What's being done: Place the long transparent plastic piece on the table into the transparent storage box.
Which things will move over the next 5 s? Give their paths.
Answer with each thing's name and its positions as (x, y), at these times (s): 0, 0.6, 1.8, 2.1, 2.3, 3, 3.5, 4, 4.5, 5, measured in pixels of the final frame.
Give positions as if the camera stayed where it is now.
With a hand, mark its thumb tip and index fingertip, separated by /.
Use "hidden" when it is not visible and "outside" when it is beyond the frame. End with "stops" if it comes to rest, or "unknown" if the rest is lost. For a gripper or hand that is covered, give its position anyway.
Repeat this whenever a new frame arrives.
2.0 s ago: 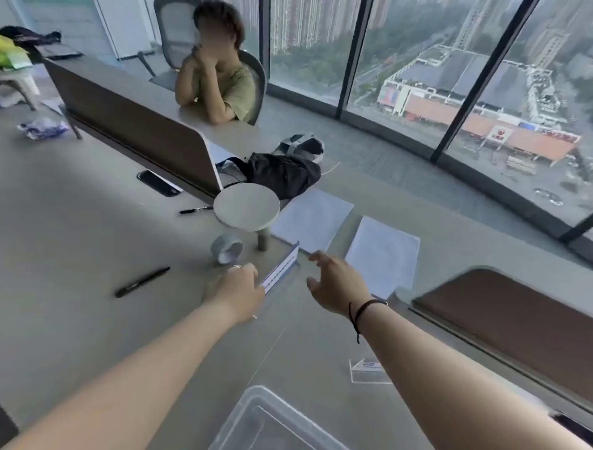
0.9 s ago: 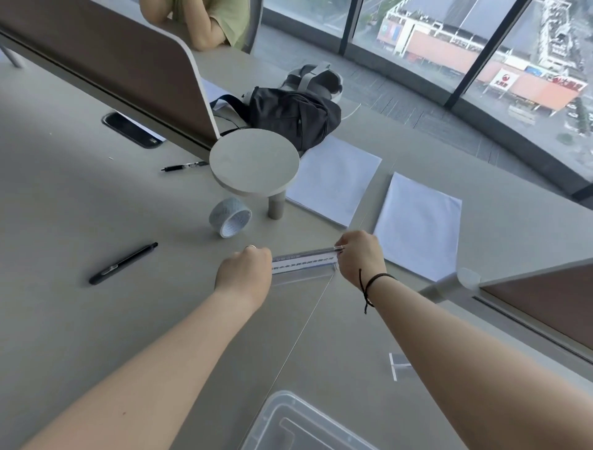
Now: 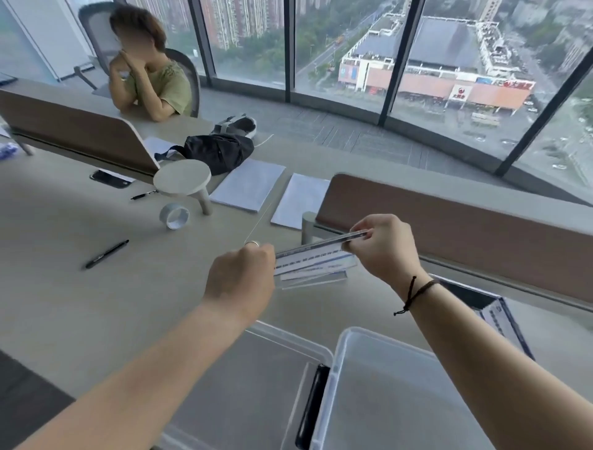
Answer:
clear acrylic nameplate stand: (313, 257) (438, 446) (379, 448) (361, 439) (351, 439) (346, 434) stops
clear acrylic nameplate stand: (317, 273) (317, 273) (317, 273) (317, 273) (317, 273) (317, 273) (317, 273) (316, 275) (316, 272) (342, 278)
left hand: (253, 266)/(260, 272) outside (338, 406)/(332, 362) (338, 402)/(332, 366) (338, 401)/(332, 366) (341, 398)/(332, 366) (320, 307)/(318, 301) (287, 270)/(287, 261) (286, 262)/(287, 268) (315, 282)/(312, 287)
right hand: (349, 244)/(350, 238) (469, 404)/(463, 382) (375, 446)/(387, 410) (355, 435)/(366, 399) (346, 435)/(357, 397) (343, 431)/(354, 394) (357, 306)/(359, 311) (336, 256)/(345, 250) (328, 255)/(341, 253) (367, 265)/(383, 255)

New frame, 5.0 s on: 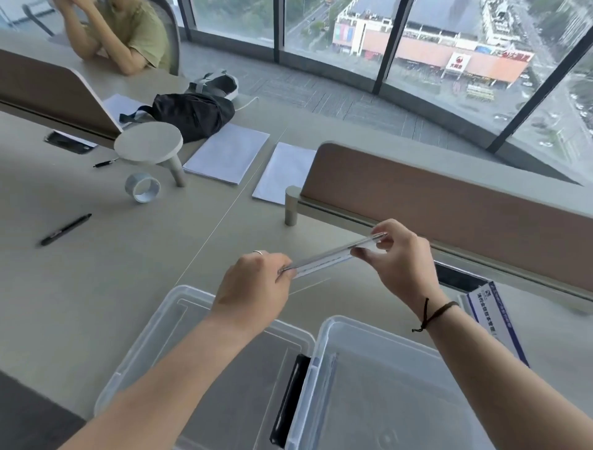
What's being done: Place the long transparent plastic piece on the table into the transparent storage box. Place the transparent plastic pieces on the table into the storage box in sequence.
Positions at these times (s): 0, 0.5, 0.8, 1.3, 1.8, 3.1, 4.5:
clear acrylic nameplate stand: (324, 260) (411, 387) (405, 440) (372, 446) (367, 441) (343, 425) (346, 426)
left hand: (292, 268)/(288, 273) outside/(379, 442) outside outside (353, 414)/(348, 400) (334, 415)/(332, 379) outside
right hand: (352, 249)/(370, 237) (435, 366)/(451, 328) (419, 424)/(427, 383) (378, 430)/(384, 394) (374, 432)/(385, 381) (350, 420)/(356, 383) outside

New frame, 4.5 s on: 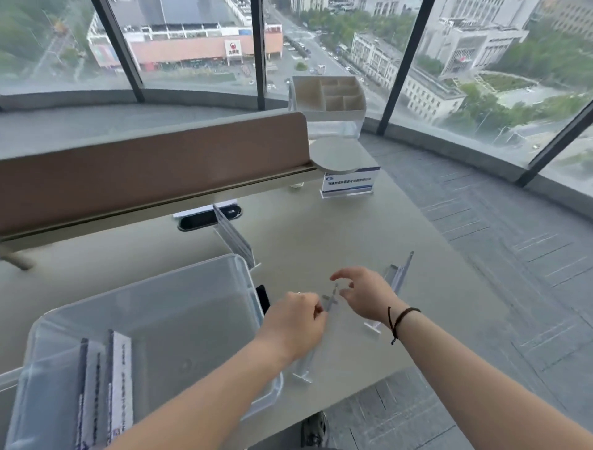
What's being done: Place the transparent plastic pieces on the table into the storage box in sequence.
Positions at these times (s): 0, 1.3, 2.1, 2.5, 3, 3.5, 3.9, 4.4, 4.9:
clear acrylic nameplate stand: (318, 332) (329, 290) (174, 361) (185, 368) (186, 370) (166, 370) (147, 377) stops
left hand: (323, 310)/(319, 315) (319, 299)/(307, 319) (162, 390)/(135, 420) (173, 400)/(158, 422) (107, 374)/(106, 355) (99, 390)/(87, 360) (100, 390)/(91, 359) (100, 392)/(93, 368) (227, 314)/(228, 318)
right hand: (343, 289)/(330, 281) (347, 246)/(331, 243) (176, 302)/(159, 309) (185, 325)/(171, 332) (175, 375)/(185, 327) (150, 375)/(162, 343) (129, 383)/(143, 350) (128, 383)/(142, 352) (253, 291)/(269, 290)

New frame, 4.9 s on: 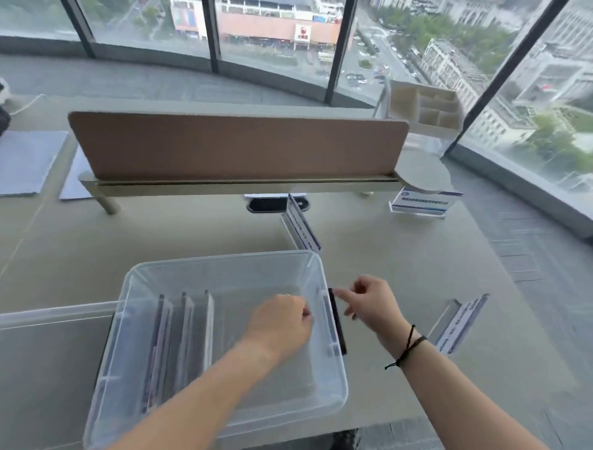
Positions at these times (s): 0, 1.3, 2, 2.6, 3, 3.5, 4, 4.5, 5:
clear acrylic nameplate stand: (458, 327) (454, 321) (371, 288) (266, 336) (262, 335) (264, 332) (261, 339) (241, 339) (230, 340)
left hand: (310, 312)/(307, 315) (445, 327)/(438, 332) (373, 323)/(365, 331) (260, 375)/(255, 394) (255, 377)/(251, 390) (266, 362)/(252, 373) (210, 345)/(202, 310) (210, 344)/(202, 304) (209, 344)/(201, 304)
right hand: (334, 295)/(352, 299) (488, 311)/(490, 308) (395, 257)/(393, 234) (268, 295)/(262, 279) (266, 304)/(259, 291) (267, 303)/(258, 286) (262, 339)/(263, 318) (234, 341)/(241, 315) (224, 344)/(231, 318)

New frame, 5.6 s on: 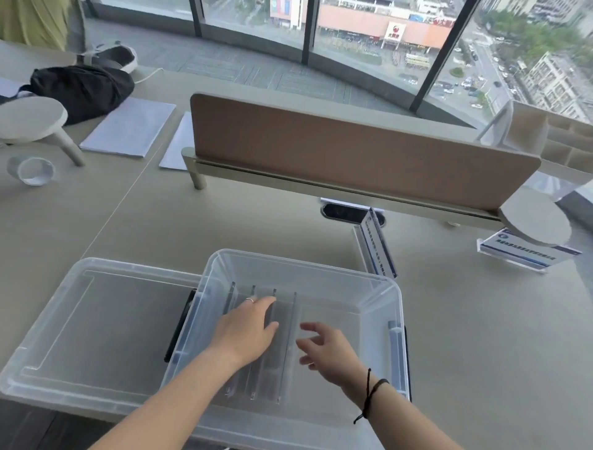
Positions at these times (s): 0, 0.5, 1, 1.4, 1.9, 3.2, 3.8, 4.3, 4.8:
clear acrylic nameplate stand: (375, 244) (375, 244) (387, 257) (388, 260) (407, 239) (330, 355) (330, 352) (325, 359) (316, 354)
left hand: (278, 317)/(276, 293) (370, 248)/(367, 233) (376, 249)/(373, 229) (362, 254)/(367, 260) (385, 231)/(382, 236) (321, 403)/(316, 416) (331, 401)/(319, 410) (288, 367)/(291, 332) (287, 366)/(286, 331)
right hand: (298, 340)/(299, 328) (401, 258)/(409, 259) (433, 259)/(427, 260) (432, 252)/(427, 253) (455, 232)/(451, 228) (347, 313)/(336, 315) (347, 319)/(332, 297) (329, 372)/(327, 339) (320, 363)/(316, 332)

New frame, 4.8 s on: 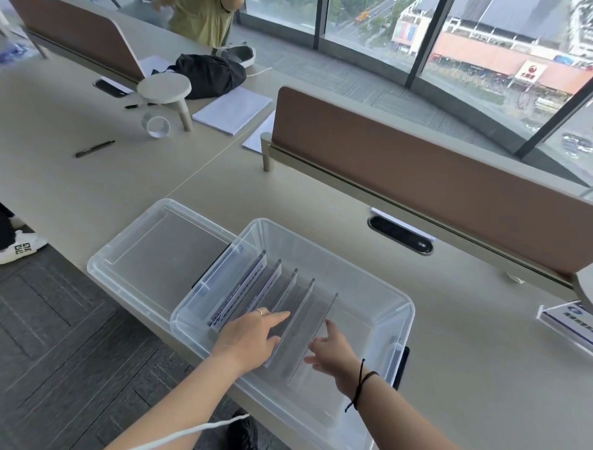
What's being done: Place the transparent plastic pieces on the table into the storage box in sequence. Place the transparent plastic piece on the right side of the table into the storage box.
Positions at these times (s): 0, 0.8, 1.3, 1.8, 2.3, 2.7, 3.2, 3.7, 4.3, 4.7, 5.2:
clear acrylic nameplate stand: (570, 326) (570, 326) (570, 326) (570, 326) (588, 340) (580, 363) (549, 376) (515, 381) (401, 356) (356, 349) (344, 354)
left hand: (281, 333)/(291, 304) (284, 327)/(289, 311) (443, 337)/(436, 329) (589, 337)/(570, 312) (579, 332)/(575, 300) (577, 334)/(576, 327) (557, 339)/(559, 345) (527, 318)/(534, 329) (391, 284)/(393, 283) (321, 307)/(332, 283) (302, 346)/(321, 311)
right hand: (312, 346)/(320, 321) (314, 335)/(321, 327) (500, 363)/(500, 352) outside outside outside outside (590, 405)/outside (426, 367)/(449, 381) (360, 357)/(376, 378) (342, 368)/(336, 370)

